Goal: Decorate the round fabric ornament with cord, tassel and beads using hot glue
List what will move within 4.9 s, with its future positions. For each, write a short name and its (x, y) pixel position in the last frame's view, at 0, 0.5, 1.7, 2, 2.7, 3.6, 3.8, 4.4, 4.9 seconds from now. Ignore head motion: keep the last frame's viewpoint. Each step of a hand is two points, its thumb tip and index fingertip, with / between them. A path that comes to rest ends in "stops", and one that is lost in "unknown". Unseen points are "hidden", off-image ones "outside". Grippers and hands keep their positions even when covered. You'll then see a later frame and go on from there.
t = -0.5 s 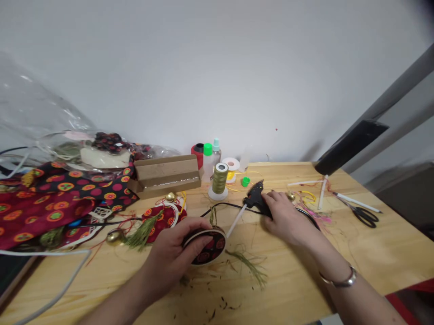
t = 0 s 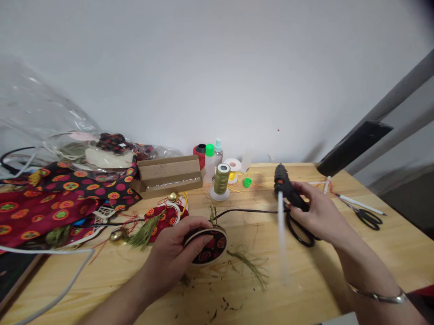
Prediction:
round dark patterned fabric ornament: (205, 246) (201, 240) stops
black hot glue gun: (285, 187) (271, 195) (257, 214) (255, 214) (257, 214) (259, 209) (257, 210) (256, 212) (254, 212)
left hand: (207, 234)/(212, 232) (202, 229)/(205, 224) (197, 228)/(200, 222) (198, 227)/(200, 221) (198, 228)/(200, 222) (197, 228)/(199, 221) (199, 228)/(201, 222) (199, 228)/(200, 223) (200, 228)/(193, 223)
right hand: (290, 205)/(282, 188) (257, 214)/(250, 210) (249, 237)/(252, 239) (246, 236)/(251, 237) (246, 237)/(255, 236) (255, 230)/(256, 235) (253, 230)/(251, 237) (250, 233)/(251, 238) (249, 232)/(250, 238)

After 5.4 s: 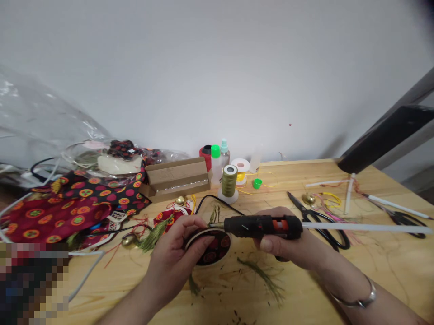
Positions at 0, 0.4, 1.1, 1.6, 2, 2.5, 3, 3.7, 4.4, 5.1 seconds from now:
left hand: (208, 235)/(204, 227) (207, 235)/(204, 229) (209, 235)/(205, 225) (209, 235)/(203, 218) (211, 234)/(205, 207) (211, 236)/(206, 223) (209, 234)/(206, 224) (209, 235)/(207, 226) (209, 236)/(207, 228) (208, 236)/(206, 232)

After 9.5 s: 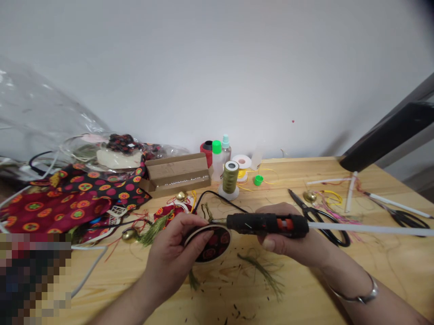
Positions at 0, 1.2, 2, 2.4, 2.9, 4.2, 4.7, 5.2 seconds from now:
round dark patterned fabric ornament: (207, 243) (208, 244) (208, 247) (209, 247) (208, 249) (210, 250) stops
black hot glue gun: (268, 225) (281, 182) (273, 191) stops
left hand: (207, 232)/(205, 227) (210, 232)/(207, 228) (209, 233)/(208, 229) (209, 233)/(208, 229) (209, 232)/(207, 227) (213, 234)/(211, 230) (215, 238)/(215, 234) (215, 238)/(217, 234)
right hand: (258, 246)/(267, 243) (276, 188)/(287, 187) (244, 197)/(243, 203) (246, 192)/(258, 216) (223, 237)/(217, 221) (225, 237)/(215, 232) (227, 229)/(221, 234) (231, 241)/(217, 237)

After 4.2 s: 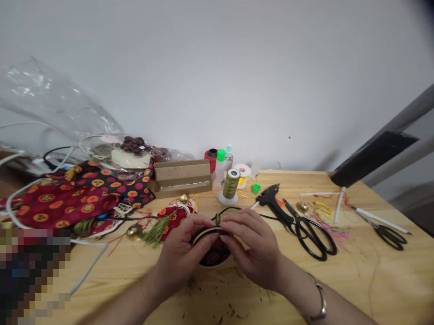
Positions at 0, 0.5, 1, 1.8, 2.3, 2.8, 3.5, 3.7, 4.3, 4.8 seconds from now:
round dark patterned fabric ornament: (212, 246) (215, 249) (214, 248) (215, 251) (217, 254) stops
left hand: (215, 233)/(214, 230) (217, 237)/(217, 234) (217, 237)/(219, 234) (219, 240)/(222, 237) (220, 244)/(224, 241) (220, 244)/(224, 241) (220, 245)/(227, 242) (221, 247)/(224, 237) (223, 247)/(221, 232) (220, 247)/(229, 240)
right hand: (226, 236)/(219, 230) (229, 228)/(223, 232) (232, 240)/(220, 235) (230, 238)/(220, 239) (234, 221)/(223, 218) (225, 230)/(220, 233) (228, 233)/(225, 240) stops

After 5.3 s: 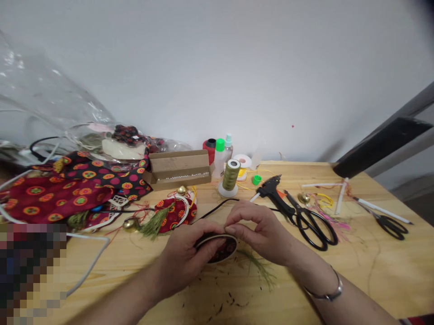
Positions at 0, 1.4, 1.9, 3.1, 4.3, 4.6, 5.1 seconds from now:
left hand: (219, 239)/(230, 234) (219, 241)/(230, 240) (220, 241)/(228, 243) (219, 243)/(233, 235) (218, 243)/(232, 241) stops

